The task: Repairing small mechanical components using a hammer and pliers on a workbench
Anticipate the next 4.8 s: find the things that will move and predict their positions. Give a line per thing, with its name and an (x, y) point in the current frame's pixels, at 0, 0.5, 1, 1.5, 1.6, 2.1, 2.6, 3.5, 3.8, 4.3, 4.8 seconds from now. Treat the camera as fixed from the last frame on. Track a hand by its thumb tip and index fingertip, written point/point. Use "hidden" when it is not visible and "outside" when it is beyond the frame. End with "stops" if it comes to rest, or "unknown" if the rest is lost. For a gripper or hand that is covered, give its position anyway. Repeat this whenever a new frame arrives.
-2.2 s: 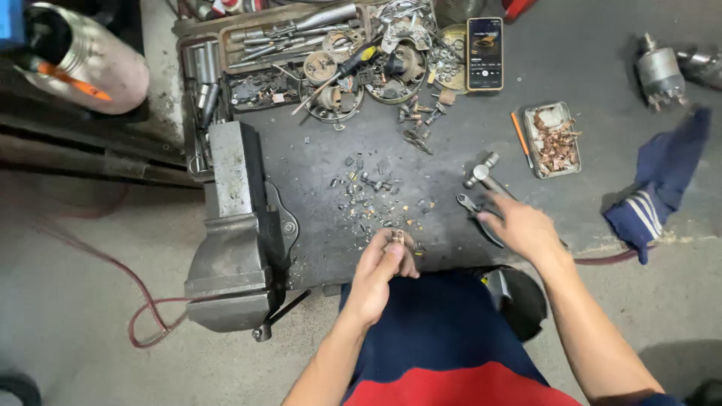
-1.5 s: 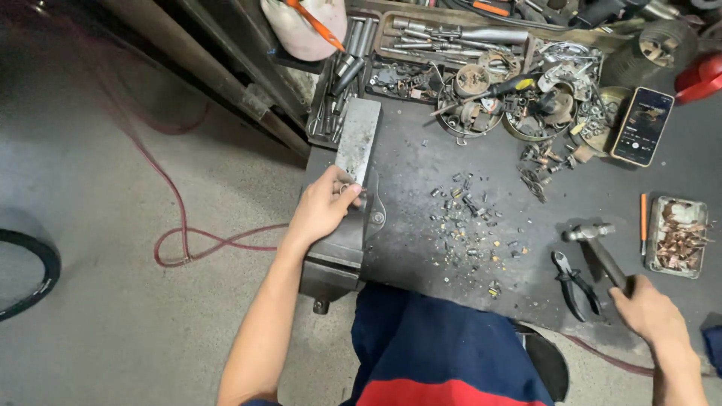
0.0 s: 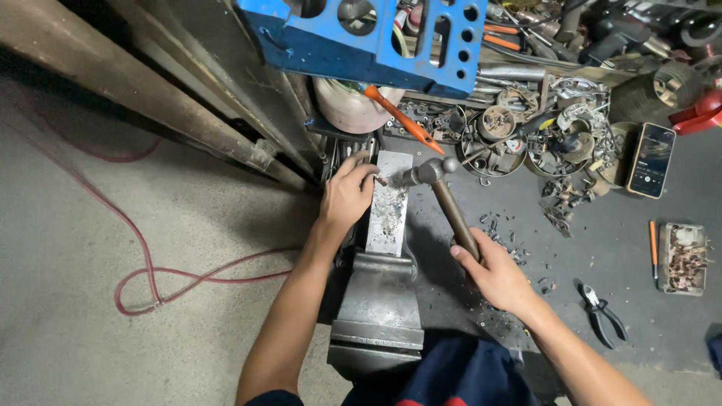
ball-peen hammer: (448, 205) (432, 198) (429, 205) (420, 203) (431, 201) (423, 202) (434, 198) (427, 206) (439, 207) (427, 205) (426, 211)
right hand: (455, 250)/(458, 251) (442, 235)/(447, 237) (430, 243)/(437, 242) (431, 240)/(436, 240) (437, 240)/(444, 240) (431, 238)/(440, 239) (441, 236)/(450, 239) (428, 241)/(436, 238) (435, 241)/(443, 237) (439, 245)/(445, 242) (431, 242)/(438, 240)

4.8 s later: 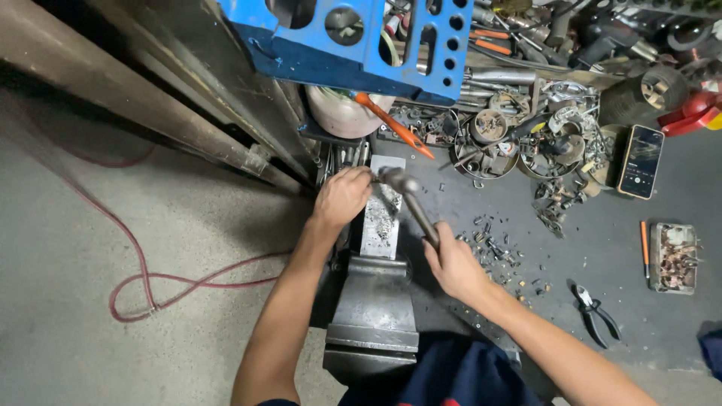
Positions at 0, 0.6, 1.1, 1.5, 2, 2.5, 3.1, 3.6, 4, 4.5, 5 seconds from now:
ball-peen hammer: (419, 214) (436, 214) (425, 206) (417, 206) (435, 213) (438, 225) (420, 212) (425, 208) (412, 211) (424, 209) (414, 199)
left hand: (372, 183)/(371, 179) (371, 184)/(370, 180) (363, 186)/(365, 180) (366, 193)/(364, 181) (357, 180)/(365, 174) (362, 182)/(365, 166) (368, 189)/(363, 181) (371, 190)/(362, 165) stops
right hand: (424, 245)/(431, 243) (437, 244)/(444, 242) (433, 244)/(439, 241) (427, 246)/(434, 243) (439, 255)/(443, 251) (443, 266)/(446, 259) (435, 253)/(435, 240) (429, 246)/(435, 241) (422, 246)/(428, 245) (430, 245)/(436, 245) (429, 239)/(434, 238)

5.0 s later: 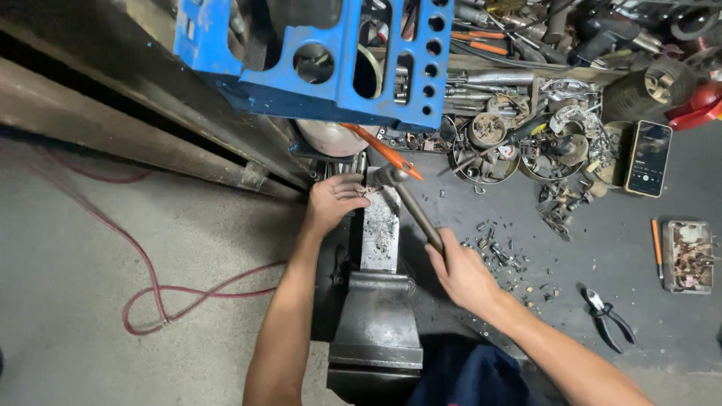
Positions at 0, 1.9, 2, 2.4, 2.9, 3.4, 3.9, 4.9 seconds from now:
ball-peen hammer: (414, 210) (457, 268) (407, 229) (475, 255) (511, 296) (519, 311) (515, 317) (544, 319)
small metal and copper component: (367, 189) (371, 194) (366, 200) (370, 200) (464, 327) (475, 389) (497, 339) outside
left hand: (369, 204)/(360, 177) (367, 210)/(362, 184) (366, 211)/(362, 182) (365, 214)/(362, 193) (457, 327)/(463, 309) (478, 400)/(485, 373) (499, 350)/(507, 332) outside
right hand: (431, 251)/(436, 249) (460, 276)/(457, 263) (425, 266)/(436, 265) (480, 297)/(493, 308) (507, 338)/(511, 349) (514, 356)/(514, 359) (516, 365)/(514, 362) (542, 367)/(539, 359)

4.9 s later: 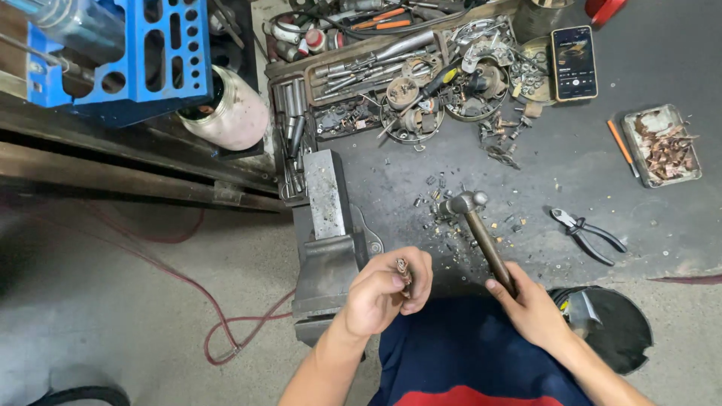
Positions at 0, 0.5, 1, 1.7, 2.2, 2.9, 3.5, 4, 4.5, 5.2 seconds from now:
ball-peen hammer: (485, 241) (469, 247) (398, 233) (349, 161) (325, 160) (265, 177) (249, 182) (257, 187) (263, 182) (254, 182)
small metal and copper component: (404, 274) (383, 229) (422, 294) (412, 232) (374, 224) (314, 176) (308, 177) (308, 178) (305, 173) (310, 178)
left hand: (406, 284)/(412, 291) (390, 242)/(392, 251) (419, 303)/(399, 311) (380, 242)/(388, 208) (369, 226)/(372, 216) (308, 181)/(311, 176) stops
right hand: (490, 285)/(492, 280) (483, 289)/(486, 284) (432, 292)/(445, 267) (419, 225)/(436, 208) (397, 228)/(414, 209) (364, 222)/(373, 212) (355, 223)/(362, 217) (356, 223)/(364, 217) (362, 224)/(371, 221) (360, 219)/(368, 216)

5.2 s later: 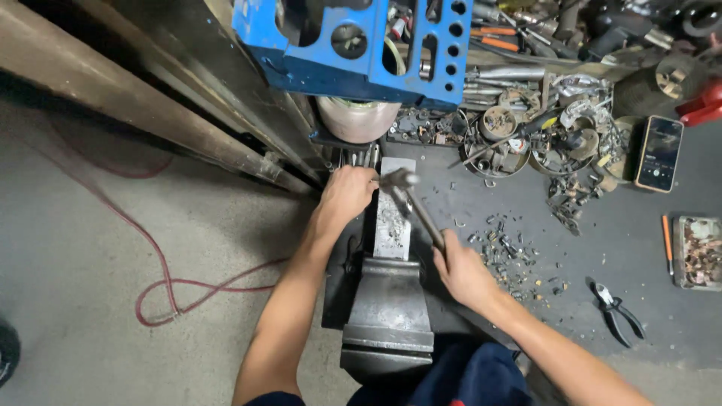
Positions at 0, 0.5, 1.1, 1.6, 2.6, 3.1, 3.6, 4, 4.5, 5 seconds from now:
ball-peen hammer: (422, 214) (439, 214) (563, 288) (580, 291) stops
black-handled cutting pliers: (615, 311) (615, 311) (615, 311) (605, 299) (647, 329) (606, 333) (621, 339) (678, 366) (662, 373) (620, 392)
small metal and copper component: (377, 180) (385, 180) (524, 287) (620, 286) (588, 317) (503, 272) (569, 321) (630, 363) (639, 382) (640, 393)
left hand: (372, 179)/(375, 180) (373, 179)/(377, 178) (527, 299)/(526, 283) (626, 298)/(613, 279) (598, 323)/(589, 297) (511, 265)/(501, 262) (578, 330)/(566, 309) (643, 378)/(638, 355) (656, 391)/(646, 379) (648, 395)/(634, 396)
right hand: (437, 250)/(444, 247) (452, 256)/(458, 253) (550, 316)/(557, 304) (599, 318)/(616, 306) (650, 350)/(650, 310) (587, 340)/(584, 322) (610, 346)/(609, 320) (697, 365)/(682, 328) (676, 362)/(667, 349) outside/(616, 380)

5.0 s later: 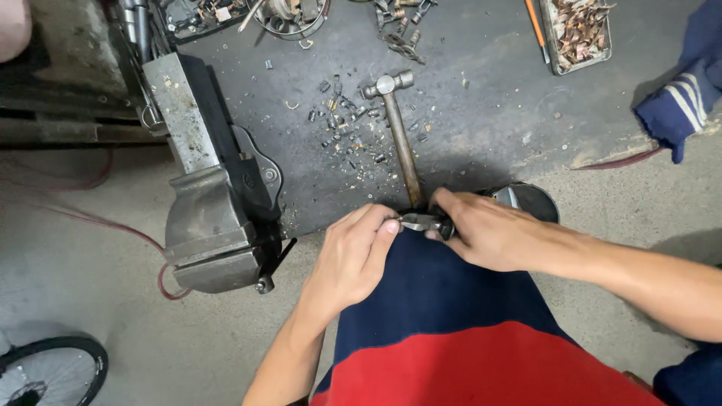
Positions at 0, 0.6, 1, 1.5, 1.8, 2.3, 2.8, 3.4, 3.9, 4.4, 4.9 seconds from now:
black-handled cutting pliers: (432, 224) (442, 219) (461, 211) (455, 220) (445, 237) (441, 187) (431, 176) (432, 185) (430, 187) (420, 178) (421, 176)
small metal and copper component: (395, 221) (409, 209) (434, 202) (431, 206) (415, 232) (404, 188) (405, 160) (400, 193) (393, 185) (390, 171) (392, 162)
left hand: (392, 220)/(401, 226) (397, 207)/(415, 216) (435, 221)/(435, 195) (442, 219)/(426, 213) (416, 233)/(400, 253) (413, 192)/(414, 204) (405, 174)/(393, 158) (390, 179)/(399, 201) (403, 188)/(405, 172) (385, 172)/(392, 182) (393, 167)/(393, 155)
right hand: (445, 242)/(438, 213) (419, 247)/(408, 217) (449, 248)/(448, 244) (430, 232)/(435, 220) (431, 251)/(435, 232) (428, 194)/(433, 183) (407, 196)/(413, 177) (424, 186)/(423, 168) (415, 196)/(418, 181) (409, 190)/(413, 172) (406, 195)/(407, 180)

